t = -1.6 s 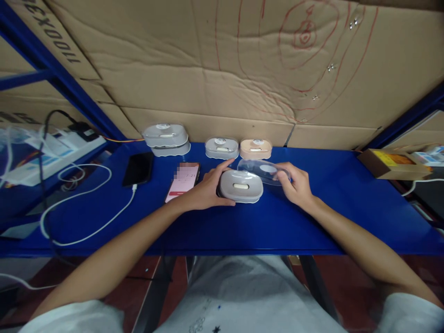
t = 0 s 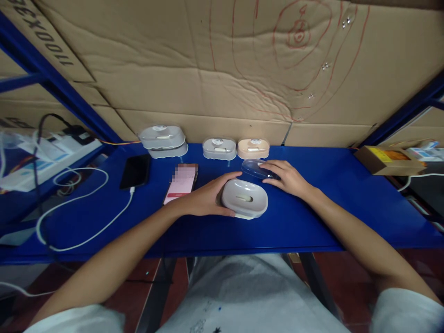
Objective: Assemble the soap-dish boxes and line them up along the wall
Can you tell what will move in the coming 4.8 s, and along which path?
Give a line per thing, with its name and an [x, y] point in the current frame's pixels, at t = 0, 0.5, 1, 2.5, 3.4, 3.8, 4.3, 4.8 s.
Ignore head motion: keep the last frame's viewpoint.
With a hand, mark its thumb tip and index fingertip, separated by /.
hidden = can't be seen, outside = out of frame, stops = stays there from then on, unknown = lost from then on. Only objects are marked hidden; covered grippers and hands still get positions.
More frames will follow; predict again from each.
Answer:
gray soap dish: [244, 198] [244, 193] [247, 184] [239, 183] [232, 176] [233, 180] [238, 184] [242, 184]
clear lid with white sticker: [258, 169] [256, 169] [264, 167] [264, 167] [264, 169] [263, 168] [255, 172] [246, 181]
cream soap dish base tray: [244, 216] [244, 216] [237, 205] [219, 187] hidden hidden hidden hidden
left hand: [236, 218]/[242, 173] [239, 210]/[241, 170] [235, 206]/[231, 169] [222, 167]/[233, 171] [218, 163]/[226, 166] [218, 165]/[228, 169] [224, 169]/[234, 175] [226, 170]/[241, 176]
right hand: [263, 182]/[258, 167] [263, 182]/[256, 169] [255, 200]/[252, 188] [250, 203]/[244, 186] [263, 175]/[263, 162] [264, 173]/[264, 162] [265, 174]/[257, 168] [250, 202]/[245, 177]

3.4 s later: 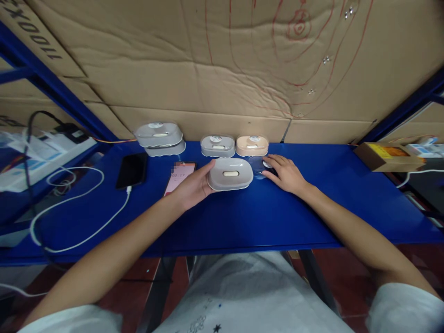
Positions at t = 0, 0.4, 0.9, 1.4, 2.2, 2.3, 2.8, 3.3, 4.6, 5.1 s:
gray soap dish: [231, 174] [231, 177] [236, 182] [241, 182] [241, 186] [242, 186] [240, 186] [274, 164] [264, 147] [264, 147]
gray soap dish: [218, 146] [218, 146] [218, 146] [218, 146] [218, 146] [218, 146] [218, 146] [218, 146] [244, 191] [243, 198]
clear lid with white sticker: [263, 166] [262, 165] [254, 170] [245, 179] [244, 187] [244, 188] [241, 188] [274, 160] [265, 143] [265, 143]
clear lid with white sticker: [218, 142] [218, 142] [218, 142] [218, 142] [218, 142] [218, 142] [218, 142] [218, 142] [243, 188] [247, 187]
left hand: [216, 161]/[225, 163] [217, 163]/[227, 167] [223, 167]/[233, 173] [225, 168]/[240, 173] [235, 192]/[234, 171] [237, 198]/[235, 172] [238, 190]/[238, 173] [216, 166]/[215, 149] [238, 211]/[244, 173] [237, 220]/[241, 167]
right hand: [262, 173]/[262, 159] [263, 170]/[263, 160] [265, 171]/[256, 165] [250, 200]/[244, 175] [247, 208]/[246, 185] [248, 207]/[247, 189] [247, 205]/[243, 182] [278, 172]/[275, 155] [261, 193]/[252, 170] [256, 202]/[246, 177]

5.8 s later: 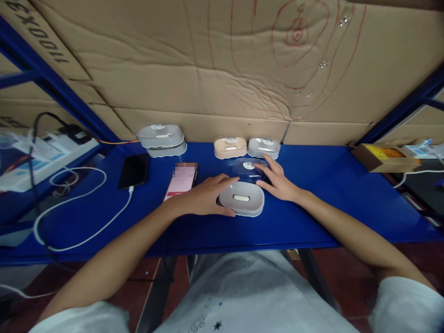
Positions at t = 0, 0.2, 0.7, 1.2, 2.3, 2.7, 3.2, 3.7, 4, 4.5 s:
gray soap dish: [241, 198] [242, 195] [250, 184] [249, 181] [242, 183] stops
cream soap dish base tray: hidden hidden [242, 205] [232, 219] [221, 190] [220, 189] [220, 185] [221, 183] [223, 182] [225, 180]
left hand: [236, 216]/[241, 177] [238, 211]/[241, 174] [233, 215]/[233, 177] [220, 216]/[225, 198] [233, 180]/[237, 172] [226, 166]/[240, 171] [223, 165]/[235, 169] [226, 164]/[238, 167] stops
right hand: [257, 183]/[253, 168] [253, 208]/[244, 192] [255, 199]/[254, 190] [254, 196]/[252, 187] [249, 203]/[237, 186] [247, 204]/[238, 182] [248, 202]/[236, 187] [249, 202]/[237, 186] [249, 200]/[237, 186] [252, 198]/[240, 187]

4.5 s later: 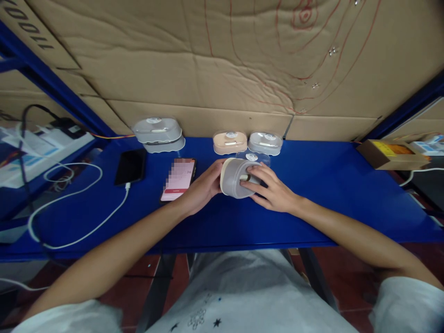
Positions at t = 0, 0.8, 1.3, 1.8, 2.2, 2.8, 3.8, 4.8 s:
gray soap dish: [242, 178] [240, 182] [240, 180] [242, 178] [244, 180] [219, 153] [238, 183] [239, 184]
clear lid with white sticker: [252, 158] [252, 158] [252, 158] [252, 158] [252, 158] [256, 165] [243, 180] [241, 182]
left hand: [225, 162]/[236, 162] [239, 194]/[237, 171] [230, 177]/[228, 164] [235, 178]/[229, 167] [241, 182]/[239, 171] [198, 143]/[210, 145] [224, 163]/[236, 171] [229, 162]/[237, 171]
right hand: [252, 196]/[240, 184] [255, 191]/[237, 188] [252, 205]/[257, 162] [259, 182]/[259, 153] [260, 174]/[254, 156] [257, 176]/[257, 160] [249, 206]/[241, 182] [248, 209]/[238, 187]

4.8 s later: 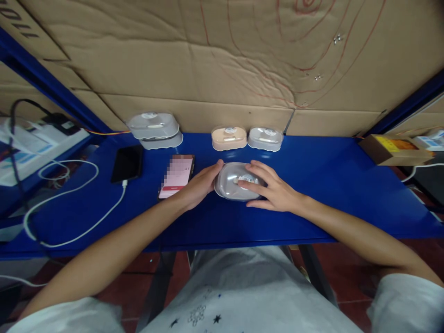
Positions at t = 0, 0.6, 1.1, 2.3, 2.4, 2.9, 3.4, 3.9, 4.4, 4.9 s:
gray soap dish: [238, 181] [238, 180] [238, 181] [275, 176] [290, 168] [297, 144] [292, 139] stops
gray soap box with clear lid: [153, 125] [153, 125] [153, 125] [153, 125] [153, 125] [153, 125] [154, 124] [189, 117] [155, 124] [153, 124]
clear lid with white sticker: [240, 179] [240, 177] [238, 174] [276, 172] [291, 164] [298, 140] [293, 135] stops
left hand: [228, 159]/[236, 168] [230, 163]/[235, 169] [226, 161]/[235, 167] [233, 179]/[236, 174] [231, 175]/[232, 167] [214, 150]/[212, 140] [169, 131]/[156, 113] [196, 131]/[186, 101] [166, 128]/[155, 111] [193, 138]/[192, 116]
right hand: [248, 206]/[237, 184] [247, 204]/[236, 178] [251, 203]/[242, 169] [288, 188]/[278, 170] [300, 179]/[291, 162] [301, 153]/[297, 138] [293, 149]/[290, 135] [284, 155]/[279, 142] [288, 153]/[287, 137] [288, 155]/[290, 136]

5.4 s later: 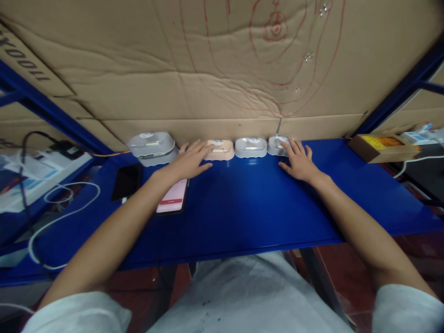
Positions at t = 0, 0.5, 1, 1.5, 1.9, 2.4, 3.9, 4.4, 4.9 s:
peach soap dish: [218, 150] [231, 189] [231, 197] [232, 198] [226, 199] [227, 195] [225, 182] [222, 185] [203, 184]
clear lid with white sticker: [218, 146] [231, 185] [231, 194] [235, 188] [244, 171] [249, 167] stops
cream soap dish base tray: hidden hidden hidden hidden hidden [234, 213] [215, 193] [212, 195] hidden
left hand: [211, 164]/[214, 147] [223, 201]/[229, 187] [226, 211]/[237, 189] [231, 216]/[234, 178] [227, 217]/[232, 177] [231, 212]/[229, 170] [212, 166]/[230, 172] [220, 175]/[230, 175] [205, 162]/[216, 166]
right hand: [279, 162]/[280, 142] [278, 153]/[281, 141] [272, 159]/[270, 145] [251, 200]/[240, 178] [254, 181]/[249, 163] [246, 214]/[237, 197] [248, 200]/[236, 180] [246, 199]/[230, 183] [256, 177]/[253, 161]

